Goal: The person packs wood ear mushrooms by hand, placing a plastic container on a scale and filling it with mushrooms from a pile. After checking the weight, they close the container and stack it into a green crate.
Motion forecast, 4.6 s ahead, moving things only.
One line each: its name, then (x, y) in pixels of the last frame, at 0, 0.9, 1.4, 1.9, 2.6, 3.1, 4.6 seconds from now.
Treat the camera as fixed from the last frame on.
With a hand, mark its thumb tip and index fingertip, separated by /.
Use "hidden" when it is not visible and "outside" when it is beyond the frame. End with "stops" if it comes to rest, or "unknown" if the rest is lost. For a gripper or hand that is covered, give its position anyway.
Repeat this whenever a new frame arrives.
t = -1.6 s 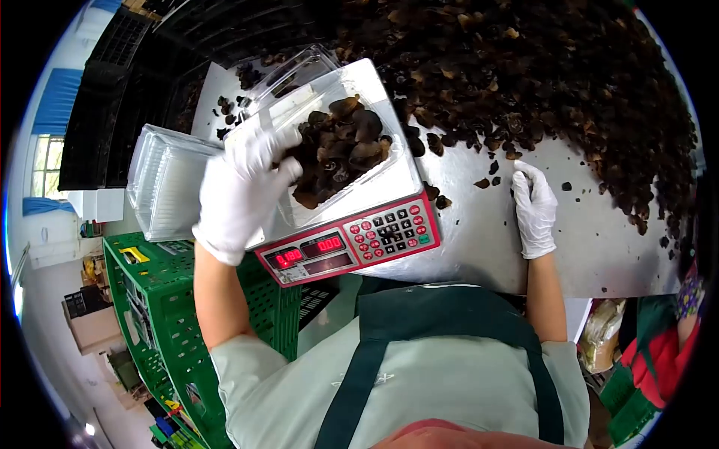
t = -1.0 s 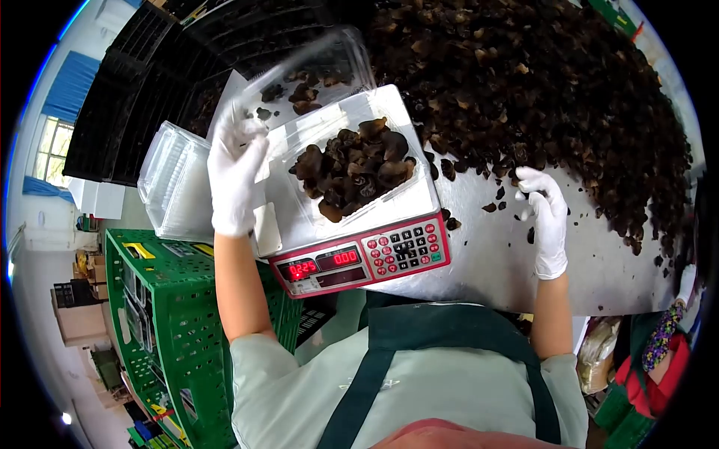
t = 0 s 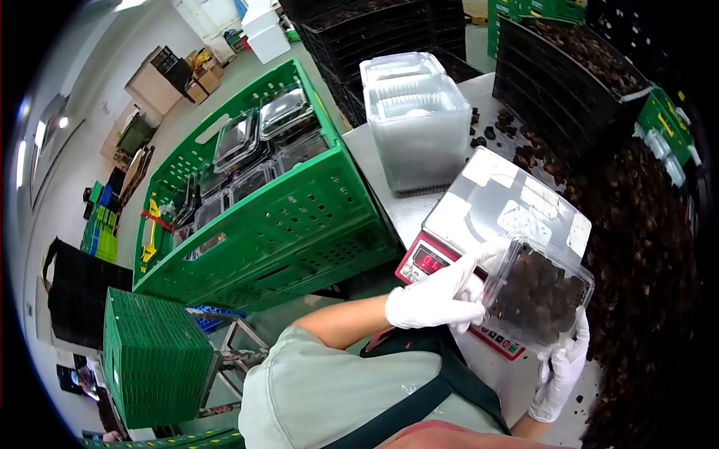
clear plastic clamshell container with mushrooms: (537, 296) (200, 167) hidden hidden hidden hidden hidden
clear plastic clamshell container: hidden hidden hidden (439, 46) (490, 241) (485, 248) (486, 248)
left hand: (482, 317)/(496, 249) (179, 174)/(184, 176) (402, 115)/(404, 112) (448, 87)/(452, 81) (503, 263)/(513, 239) (482, 253)/(492, 234) (479, 364)/(500, 370)
right hand: (561, 343)/(580, 311) (581, 336)/(585, 313) (582, 375)/(587, 357) (601, 352)/(617, 340) (645, 235)/(663, 216) (644, 250)/(649, 236) (654, 226)/(673, 205)

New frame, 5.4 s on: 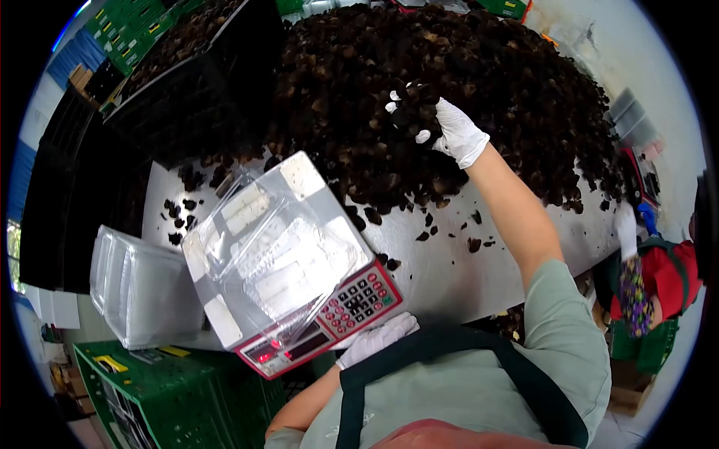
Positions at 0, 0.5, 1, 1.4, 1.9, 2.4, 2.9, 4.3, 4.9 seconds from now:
clear plastic clamshell container: (286, 275) (280, 267) (284, 266) (286, 267) (282, 264) (283, 263) (281, 263) (272, 268) (272, 268)
handful of dark wood ear mushrooms: (416, 112) (320, 191) (283, 265) (281, 266) (282, 262) (284, 263) (287, 274) (287, 260) (287, 260)
small pinch of wood ear mushrooms: hidden hidden hidden hidden hidden (379, 88) (265, 222) hidden hidden
left hand: (396, 342)/(412, 323) (308, 364)/(302, 356) (294, 324)/(252, 305) (292, 324)/(249, 306) (286, 323)/(252, 305) (284, 323)/(253, 302) (259, 314)/(227, 292) (198, 330)/(163, 319) (185, 261)/(173, 237)
right hand: (417, 88)/(394, 95) (286, 160)/(265, 179) (248, 215)/(249, 193) (361, 97)/(371, 58) (357, 107)/(357, 65) (378, 84)/(379, 88) (252, 255)/(245, 242) (285, 199)/(281, 199) (312, 161)/(288, 151)

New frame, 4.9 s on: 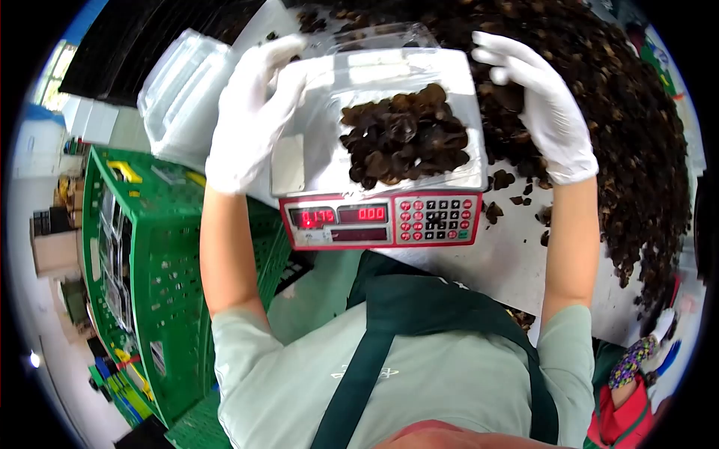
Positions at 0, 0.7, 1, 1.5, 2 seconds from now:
left hand: (300, 74)/(297, 44) (329, 18)/outside (320, 33)/(315, 3) (316, 176)/(340, 157) (361, 181)/(328, 126)
right hand: (510, 65)/(483, 41) (551, 162)/(539, 146) (520, 121)/(500, 106) (530, 136)/(505, 123) (486, 167)/(469, 131)

